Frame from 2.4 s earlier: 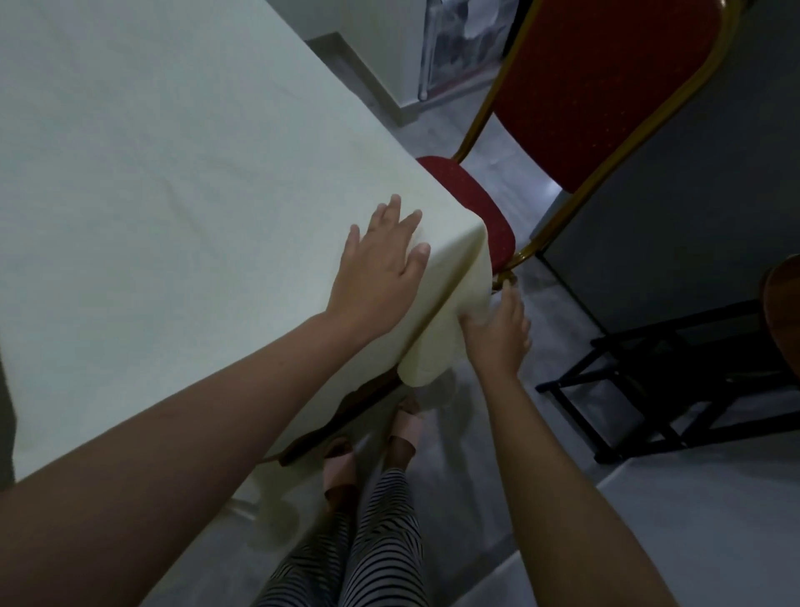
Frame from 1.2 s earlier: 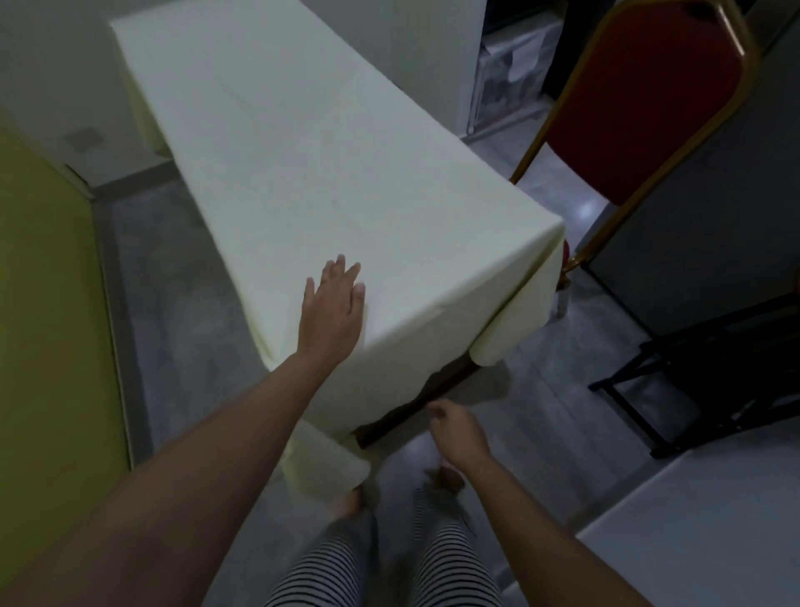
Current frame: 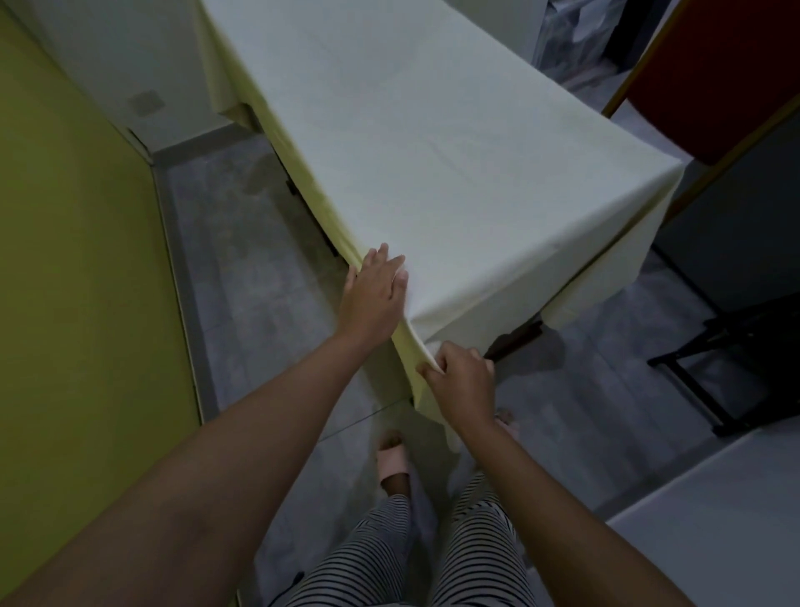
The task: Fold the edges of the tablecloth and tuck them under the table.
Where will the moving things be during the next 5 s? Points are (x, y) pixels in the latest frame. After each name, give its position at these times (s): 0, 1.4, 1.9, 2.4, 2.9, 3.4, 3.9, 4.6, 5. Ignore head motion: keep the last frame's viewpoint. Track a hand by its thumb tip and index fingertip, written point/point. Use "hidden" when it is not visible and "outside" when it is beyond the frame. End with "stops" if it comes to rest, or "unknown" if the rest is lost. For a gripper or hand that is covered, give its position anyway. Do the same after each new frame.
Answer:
cream tablecloth: (419, 144) (440, 152) (435, 132) stops
left hand: (399, 269)/(399, 254) (435, 262)/(431, 239) (362, 320)/(356, 293) (329, 350)/(324, 326) (289, 306)/(285, 285) (190, 209)/(189, 198) (148, 158)/(142, 153) (94, 49)/(89, 55) (81, 5)/(77, 11)
right hand: (422, 364)/(441, 373) (467, 344)/(453, 343) (461, 388)/(453, 382) (420, 383)/(412, 376) (351, 354)/(345, 339) (265, 252)/(281, 231) (208, 168)/(231, 157) (150, 40)/(163, 37) (125, 2)/(141, 1)

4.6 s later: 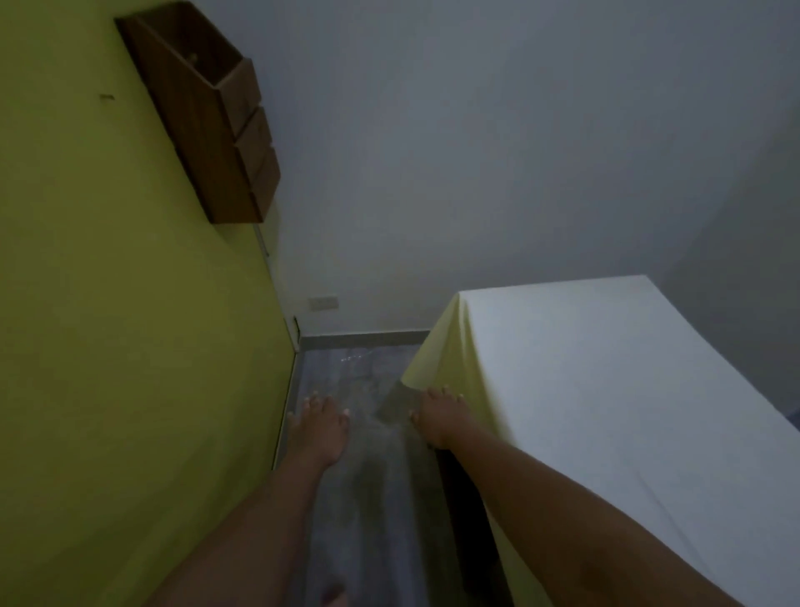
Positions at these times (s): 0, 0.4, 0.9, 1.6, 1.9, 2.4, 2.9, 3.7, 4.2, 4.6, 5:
cream tablecloth: (638, 451) (638, 451) (638, 451) (638, 451) (638, 451) (638, 451) (642, 598) (649, 601) (628, 551) (645, 560) (641, 569)
left hand: (343, 407)/(329, 394) (338, 302)/(329, 296) (402, 245)/(400, 241) (520, 225)/(526, 226) (546, 241)/(558, 244) (608, 270)/(620, 282) (630, 290)/(635, 296) (630, 284)/(634, 291) (625, 256)/(617, 256) (639, 256)/(630, 258) (629, 260)/(627, 263)
right hand: (412, 409)/(422, 390) (383, 308)/(395, 300) (439, 260)/(449, 262) (564, 260)/(583, 262) (573, 274)/(599, 276) (595, 272)/(618, 288) (611, 273)/(619, 296) (588, 271)/(600, 295) (573, 261)/(588, 290) (575, 274)/(588, 293) (574, 274)/(588, 293)

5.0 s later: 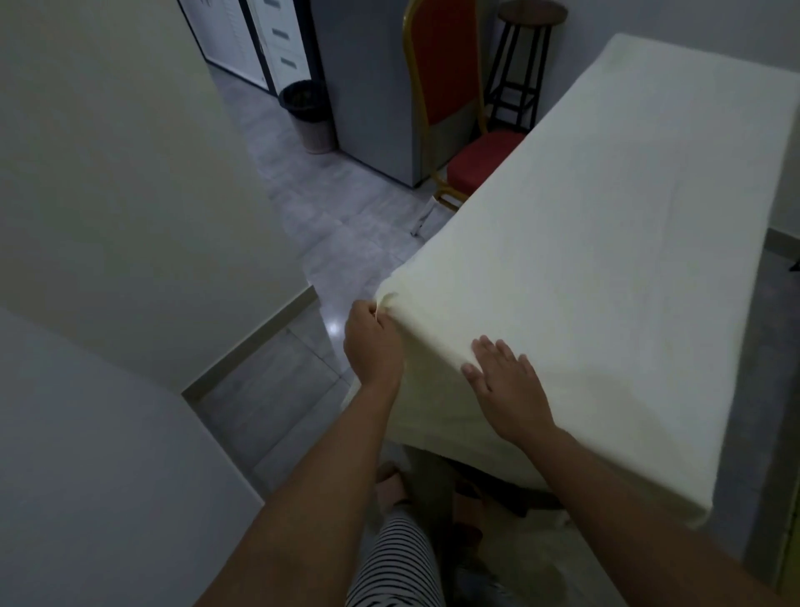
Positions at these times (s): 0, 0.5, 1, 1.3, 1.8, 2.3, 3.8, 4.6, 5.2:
cream tablecloth: (600, 250) (587, 254) (588, 253) (586, 253) (585, 256) (587, 254) (569, 253) (578, 251) (591, 254)
left hand: (375, 312)/(379, 314) (388, 362)/(383, 361) (461, 414)/(434, 397) (369, 355)/(363, 350) (379, 339)/(371, 333) (354, 351)/(352, 349) (376, 341)/(381, 346) (386, 352)/(385, 349) (444, 416)/(449, 411)
right hand: (469, 365)/(475, 339) (468, 368)/(476, 339) (468, 372)/(477, 341) (470, 373)/(478, 341) (472, 374)/(476, 340) (469, 373)/(478, 342) (436, 359)/(448, 333) (440, 370)/(451, 338) (512, 378)/(509, 362)

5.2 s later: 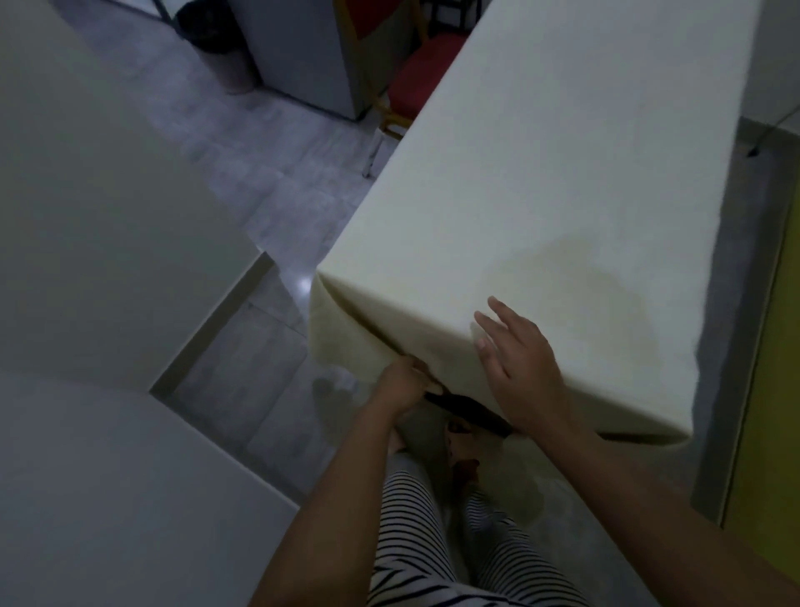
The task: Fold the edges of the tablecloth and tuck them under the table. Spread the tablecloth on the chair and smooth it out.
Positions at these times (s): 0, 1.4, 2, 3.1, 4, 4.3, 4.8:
cream tablecloth: (556, 175) (498, 149) (510, 154) (553, 155) (590, 167) stops
left hand: (418, 378)/(424, 371) (673, 386)/(689, 367) (689, 400)/(705, 378) (541, 323)/(579, 315) (399, 221)/(424, 206) (382, 170)/(410, 159) (416, 115)/(443, 106)
right hand: (482, 336)/(477, 316) (659, 482)/(666, 467) (631, 466)/(627, 468) (558, 455)/(584, 436) (417, 283)/(432, 267) (398, 219)/(436, 226) (416, 151)/(454, 174)

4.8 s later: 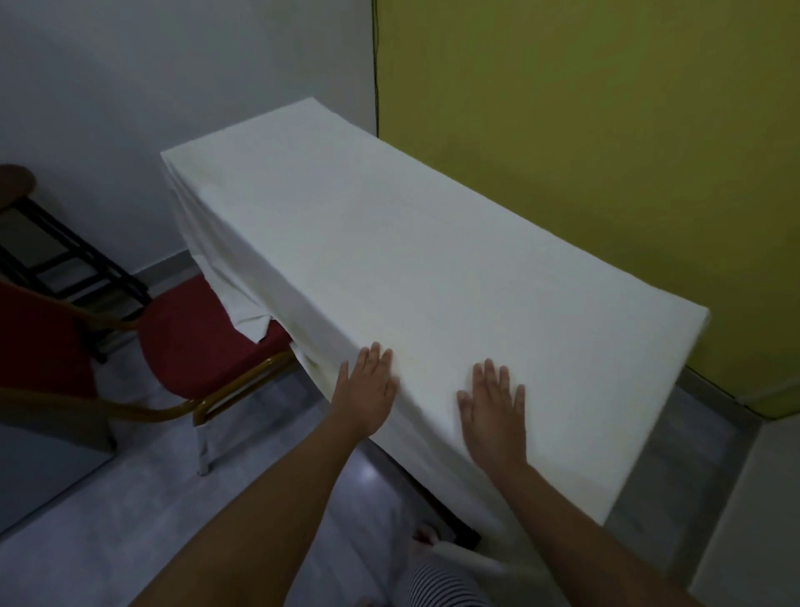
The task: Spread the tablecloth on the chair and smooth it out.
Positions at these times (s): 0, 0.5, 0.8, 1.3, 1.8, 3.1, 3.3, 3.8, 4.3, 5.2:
cream tablecloth: (406, 269) (406, 269) (406, 269) (406, 269) (406, 269) (385, 234) (372, 231) (331, 216) (284, 196) (321, 219)
left hand: (392, 373)/(385, 345) (370, 312)/(366, 290) (338, 276)/(336, 257) (255, 220)/(256, 207) (213, 191)/(207, 180) (212, 287)/(211, 290) (209, 278)/(206, 284) (134, 256)/(135, 264) (115, 186)/(116, 189) (175, 286)/(172, 290)
right hand: (464, 388)/(480, 366) (424, 329)/(441, 310) (365, 295)/(387, 284) (289, 239)/(312, 230) (233, 229)/(253, 220) (207, 196)/(231, 186) stops

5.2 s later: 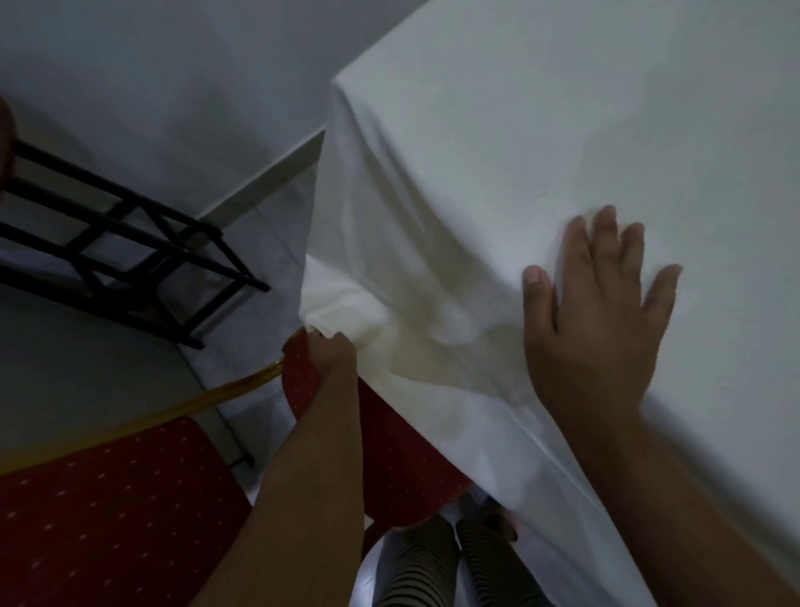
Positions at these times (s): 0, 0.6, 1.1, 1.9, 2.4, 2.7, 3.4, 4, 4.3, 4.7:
cream tablecloth: (612, 194) (611, 221) (550, 250) (551, 227) (563, 220) (566, 184) (598, 188) stops
left hand: (336, 333)/(324, 329) (363, 331)/(345, 312) (371, 342)/(362, 306) (431, 284)/(425, 252) (436, 289)/(433, 259) (454, 275)/(448, 244) (429, 295)/(415, 262) (409, 308)/(391, 251) (538, 346)/(504, 248) outside
right hand: (543, 269)/(587, 217) (445, 351)/(461, 284) (409, 402)/(411, 372) (430, 346)/(436, 313) (429, 332)/(459, 295) (438, 313)/(476, 278) (434, 344)/(465, 310) (438, 398)/(482, 352) (574, 449)/(611, 384) outside

